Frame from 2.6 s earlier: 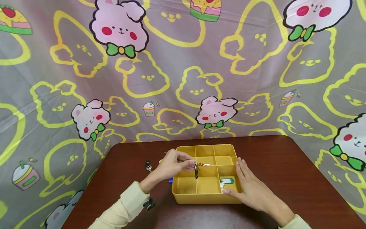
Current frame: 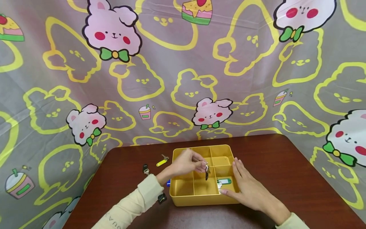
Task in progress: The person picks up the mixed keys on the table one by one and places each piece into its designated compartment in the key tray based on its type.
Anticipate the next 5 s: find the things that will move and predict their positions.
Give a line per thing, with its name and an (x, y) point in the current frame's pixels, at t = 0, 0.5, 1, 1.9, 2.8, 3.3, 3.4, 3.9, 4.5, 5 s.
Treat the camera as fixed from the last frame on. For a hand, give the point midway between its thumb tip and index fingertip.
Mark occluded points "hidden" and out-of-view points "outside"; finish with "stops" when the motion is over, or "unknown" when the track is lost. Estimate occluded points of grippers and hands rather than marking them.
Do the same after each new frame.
key with black tag: (207, 172) (208, 182) (205, 186) stops
left hand: (206, 166) (206, 168) (202, 165) (192, 160) (173, 156) (165, 159) (163, 160) (158, 166) (153, 169) (149, 171)

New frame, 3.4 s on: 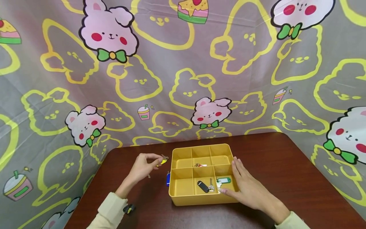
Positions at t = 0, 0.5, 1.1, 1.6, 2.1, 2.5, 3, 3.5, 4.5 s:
left hand: (162, 160) (157, 166) (152, 169) (148, 171) (146, 174) stops

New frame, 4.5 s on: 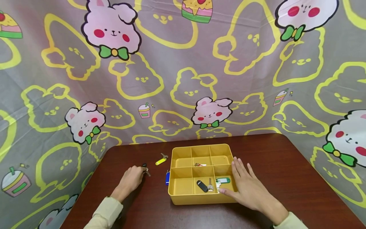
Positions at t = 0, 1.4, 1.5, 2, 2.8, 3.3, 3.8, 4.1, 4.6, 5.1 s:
key with black tag: (145, 169) (144, 170) (144, 170) (144, 169) (143, 170) (144, 168) (147, 165) (149, 164) (153, 163) (156, 162)
left hand: (144, 174) (140, 173) (140, 173) (138, 170) (140, 167) (143, 164) (146, 162) (148, 161) (150, 159) (152, 157)

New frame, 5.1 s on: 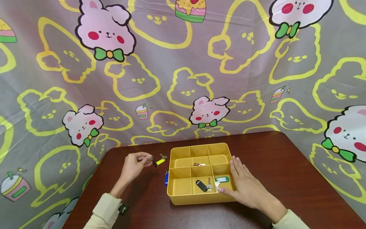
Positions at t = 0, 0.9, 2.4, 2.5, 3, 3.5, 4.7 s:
key with black tag: (154, 162) (159, 160) (174, 159) (176, 158) (183, 158) (188, 157) (202, 164)
left hand: (150, 157) (153, 156) (171, 152) (172, 152) (180, 152) (187, 151) (201, 158)

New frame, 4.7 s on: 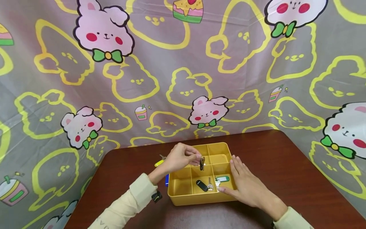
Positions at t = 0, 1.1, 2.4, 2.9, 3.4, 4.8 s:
key with black tag: (202, 163) (205, 168) (207, 184) stops
left hand: (201, 158) (205, 163) (203, 163) (196, 161) (189, 160) (167, 165)

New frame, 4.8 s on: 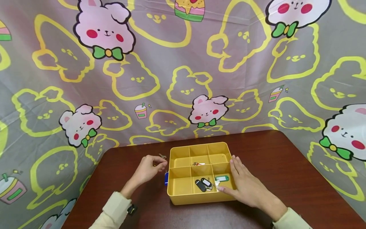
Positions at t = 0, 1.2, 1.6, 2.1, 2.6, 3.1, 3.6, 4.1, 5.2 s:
left hand: (166, 164) (168, 170) (168, 171) (168, 173) (167, 173) (166, 174) (165, 175) (165, 174) (164, 172)

